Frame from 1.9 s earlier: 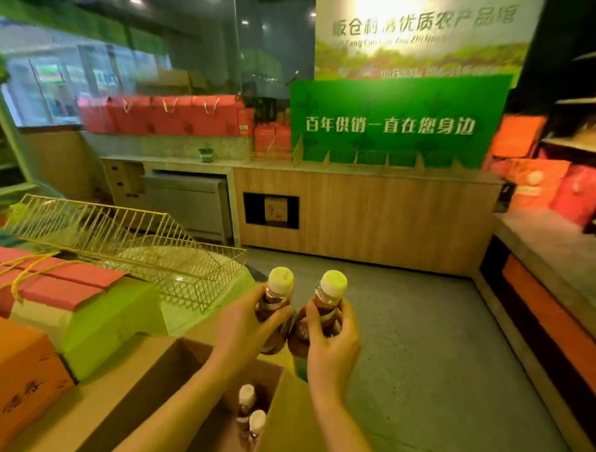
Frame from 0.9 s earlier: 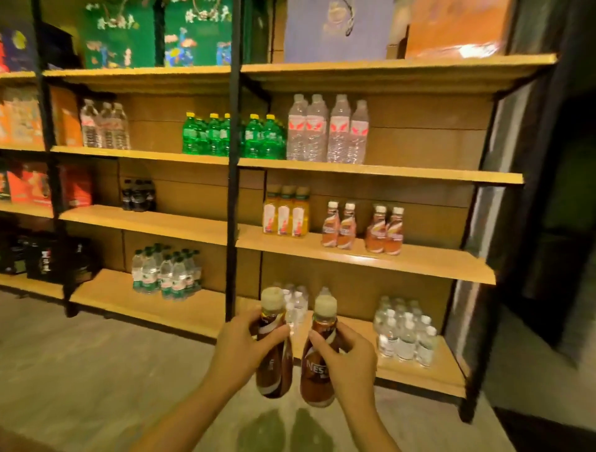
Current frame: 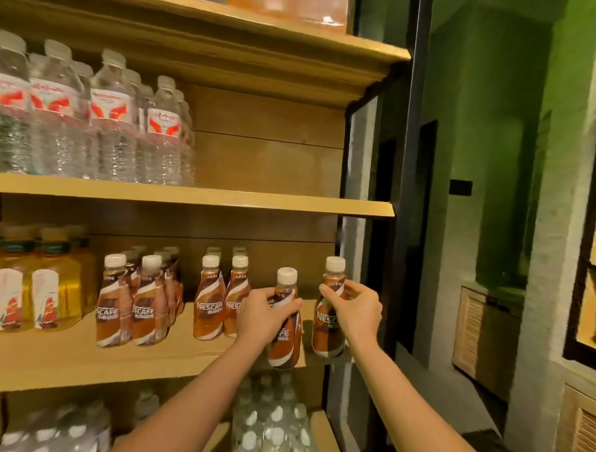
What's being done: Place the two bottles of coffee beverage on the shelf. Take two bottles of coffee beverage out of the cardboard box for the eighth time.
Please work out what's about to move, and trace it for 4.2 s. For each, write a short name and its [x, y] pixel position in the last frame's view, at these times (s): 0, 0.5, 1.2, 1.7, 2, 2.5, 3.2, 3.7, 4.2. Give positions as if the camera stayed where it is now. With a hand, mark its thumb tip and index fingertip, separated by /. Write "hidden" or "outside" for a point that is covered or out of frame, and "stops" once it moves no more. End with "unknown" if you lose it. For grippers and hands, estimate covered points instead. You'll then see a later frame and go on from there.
Nescafe coffee bottle: [284, 321] [298, 300] [294, 299] [285, 290] [284, 285] [293, 277] hidden hidden hidden
Nescafe coffee bottle: [330, 309] [325, 298] [322, 297] [308, 288] [306, 284] [313, 274] hidden hidden hidden
left hand: [301, 297]/[290, 292] [311, 278]/[298, 276] [306, 329]/[291, 317] [294, 312]/[281, 311] [290, 304]/[268, 292] [298, 298]/[275, 269] unknown
right hand: [322, 283]/[338, 277] [317, 278]/[327, 275] [313, 327]/[319, 314] [303, 310]/[308, 303] [304, 305]/[311, 298] [296, 291]/[301, 272] unknown

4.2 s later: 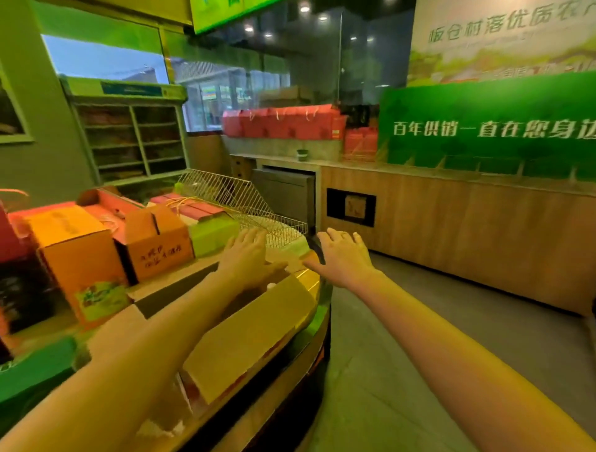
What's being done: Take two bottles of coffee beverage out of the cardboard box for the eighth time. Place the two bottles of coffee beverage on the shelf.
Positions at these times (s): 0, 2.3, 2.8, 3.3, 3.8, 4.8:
Nescafe coffee bottle: hidden [264, 293] [239, 258] [313, 229] outside hidden
Nescafe coffee bottle: hidden hidden [254, 268] [336, 241] hidden hidden
left hand: [287, 257]/[265, 223] [272, 300]/[275, 291] [250, 262]/[251, 253] [329, 223]/[330, 213] unknown

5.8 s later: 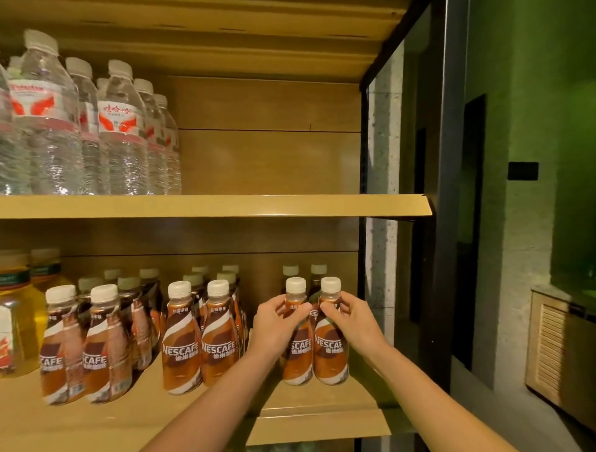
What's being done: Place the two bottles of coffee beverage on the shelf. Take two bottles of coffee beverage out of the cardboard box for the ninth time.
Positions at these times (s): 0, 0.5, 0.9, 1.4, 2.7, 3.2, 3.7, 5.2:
Nescafe coffee bottle: [297, 334] [294, 329] [292, 317] stops
Nescafe coffee bottle: [331, 333] [327, 327] [323, 315] [318, 315] stops
left hand: [310, 308]/[304, 299] [307, 359]/[290, 347] [307, 349]/[291, 341] [309, 362]/[279, 321] unknown
right hand: [319, 307]/[321, 295] [311, 361]/[326, 348] [310, 348]/[325, 339] [310, 356]/[333, 323] unknown

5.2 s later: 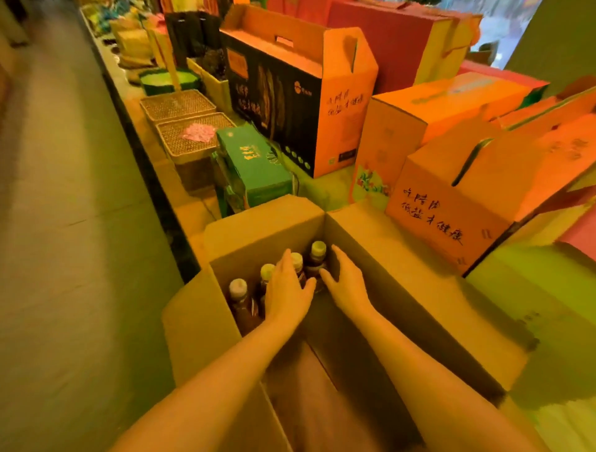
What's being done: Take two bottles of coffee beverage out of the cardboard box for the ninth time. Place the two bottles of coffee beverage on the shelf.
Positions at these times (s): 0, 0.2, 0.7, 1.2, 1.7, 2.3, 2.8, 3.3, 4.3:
Nescafe coffee bottle: [297, 271] [297, 271] [296, 274] [305, 272] [194, 221] hidden hidden hidden hidden
Nescafe coffee bottle: [317, 266] [317, 266] [318, 264] [325, 256] [250, 189] hidden hidden hidden hidden
left hand: [313, 274]/[286, 245] [312, 272]/[283, 253] [304, 268]/[287, 264] [315, 261]/[301, 253] [213, 180]/[190, 162] unknown
right hand: [319, 270]/[333, 245] [317, 270]/[331, 249] [308, 265]/[321, 251] [314, 252]/[322, 240] [223, 160]/[247, 145] unknown

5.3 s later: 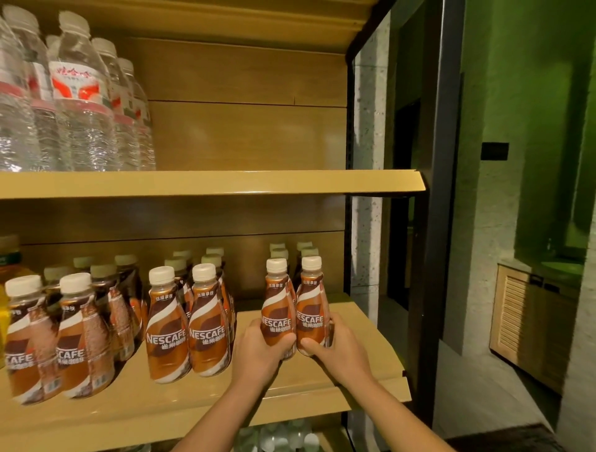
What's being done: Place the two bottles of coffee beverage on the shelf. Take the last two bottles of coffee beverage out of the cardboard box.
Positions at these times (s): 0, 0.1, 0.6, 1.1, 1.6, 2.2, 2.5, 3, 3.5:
left hand: [294, 333]/[277, 317] [297, 331]/[276, 316] [305, 328]/[270, 316] [327, 361]/[295, 318] unknown
right hand: [296, 339]/[316, 315] [299, 337]/[317, 314] [305, 337]/[319, 310] [317, 364]/[336, 320] unknown

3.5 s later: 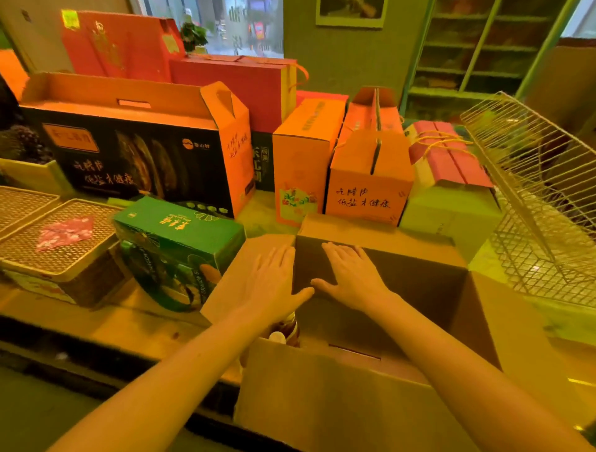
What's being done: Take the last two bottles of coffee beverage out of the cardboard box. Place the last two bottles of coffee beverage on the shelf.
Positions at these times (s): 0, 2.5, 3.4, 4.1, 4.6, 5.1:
Nescafe coffee bottle: [277, 341] [333, 320] hidden hidden hidden hidden
Nescafe coffee bottle: [289, 331] [317, 258] hidden hidden hidden hidden
left hand: [315, 282]/[293, 238] [298, 267]/[281, 269] unknown
right hand: [307, 277]/[320, 237] [291, 247]/[268, 220] unknown

